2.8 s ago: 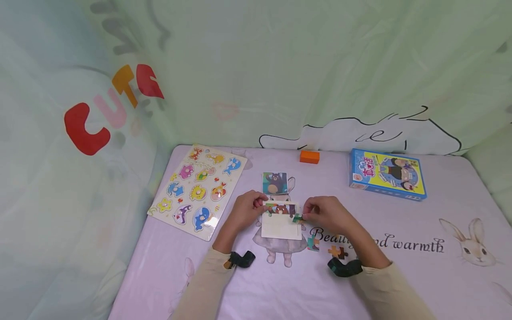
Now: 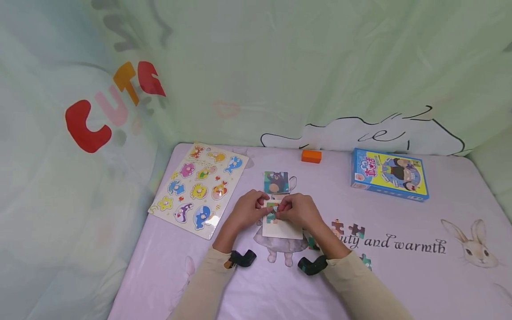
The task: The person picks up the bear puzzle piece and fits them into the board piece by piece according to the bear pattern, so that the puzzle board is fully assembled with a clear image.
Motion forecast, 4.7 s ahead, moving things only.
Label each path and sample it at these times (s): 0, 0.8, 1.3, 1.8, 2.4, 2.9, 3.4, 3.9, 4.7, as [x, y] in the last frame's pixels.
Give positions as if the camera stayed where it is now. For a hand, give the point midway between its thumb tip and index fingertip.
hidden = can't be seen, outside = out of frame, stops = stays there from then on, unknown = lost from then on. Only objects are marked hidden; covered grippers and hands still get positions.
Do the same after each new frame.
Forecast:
right hand: [290, 214] [289, 214] [289, 212] [288, 212] [289, 213] [292, 215] [324, 214] [342, 219] [348, 227]

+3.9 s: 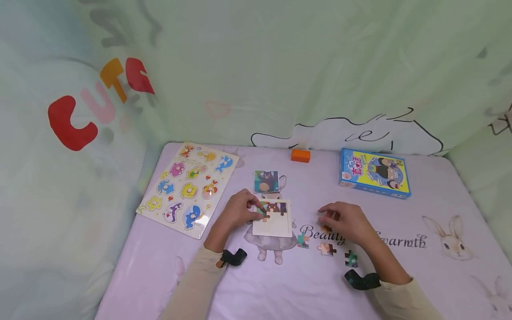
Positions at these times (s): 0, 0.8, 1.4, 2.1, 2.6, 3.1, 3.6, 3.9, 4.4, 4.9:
brown bear jigsaw piece: hidden [325, 223] [325, 222] [320, 223] [305, 216] [290, 216] [278, 214] [275, 215] [271, 215] [270, 215]
right hand: [330, 217] [336, 224] [335, 222] [330, 214] [317, 209] [304, 207] [292, 207] [289, 208] stops

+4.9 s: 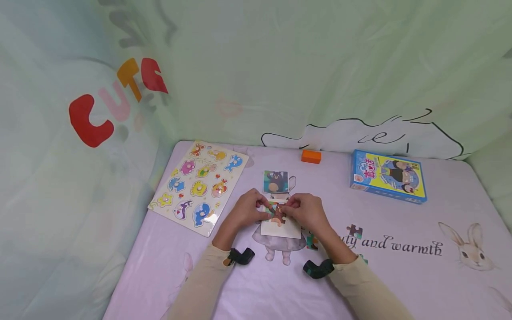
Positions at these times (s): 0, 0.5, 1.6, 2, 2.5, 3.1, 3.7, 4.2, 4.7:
right hand: [296, 209] [297, 212] [296, 215] [296, 216] [296, 217] [293, 213] [294, 212] [296, 211] [316, 211]

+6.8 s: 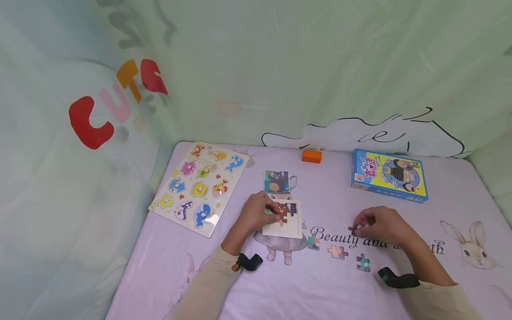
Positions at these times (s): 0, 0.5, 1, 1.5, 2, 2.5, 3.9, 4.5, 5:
dark purple jigsaw piece: [355, 229] [344, 224] [323, 221] [306, 218] [296, 217] stops
left hand: [290, 215] [290, 215] [290, 215] [290, 215] [290, 216] [290, 215] [293, 214] [298, 213] [302, 216]
right hand: [365, 230] [354, 223] [335, 218] [321, 215] [313, 214] [308, 213] [308, 212] [308, 215] [307, 217]

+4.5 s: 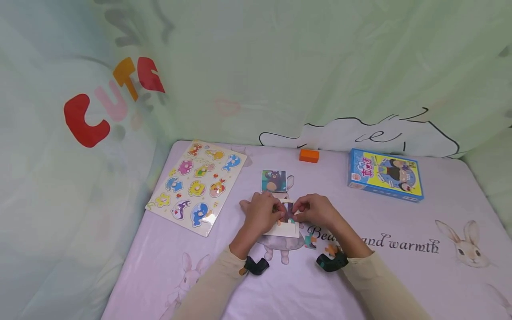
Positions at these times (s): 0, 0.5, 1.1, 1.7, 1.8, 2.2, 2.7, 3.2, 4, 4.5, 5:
teal and peach corner jigsaw piece: [310, 241] [310, 241] [310, 241] [310, 241] [310, 241] [310, 240] [310, 240] [299, 232] [269, 223] stops
left hand: [295, 213] [299, 215] [292, 213] [279, 212] stops
right hand: [305, 215] [304, 216] [304, 216] [311, 222] [314, 225] [321, 236] [321, 237] [314, 229] [282, 217] [280, 217] [285, 217]

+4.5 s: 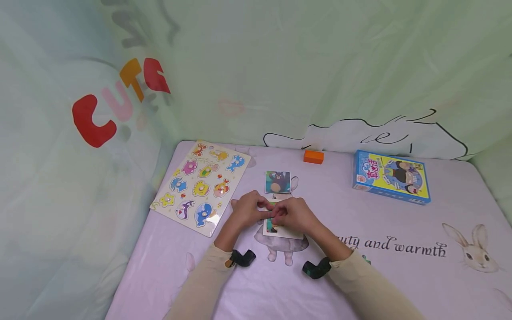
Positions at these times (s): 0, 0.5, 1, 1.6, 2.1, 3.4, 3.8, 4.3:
left hand: [284, 211] [283, 214] [283, 215] [282, 219] [282, 224] stops
right hand: [284, 218] [289, 218] [289, 218] [287, 226] [287, 227] [325, 231] [337, 239] [344, 246]

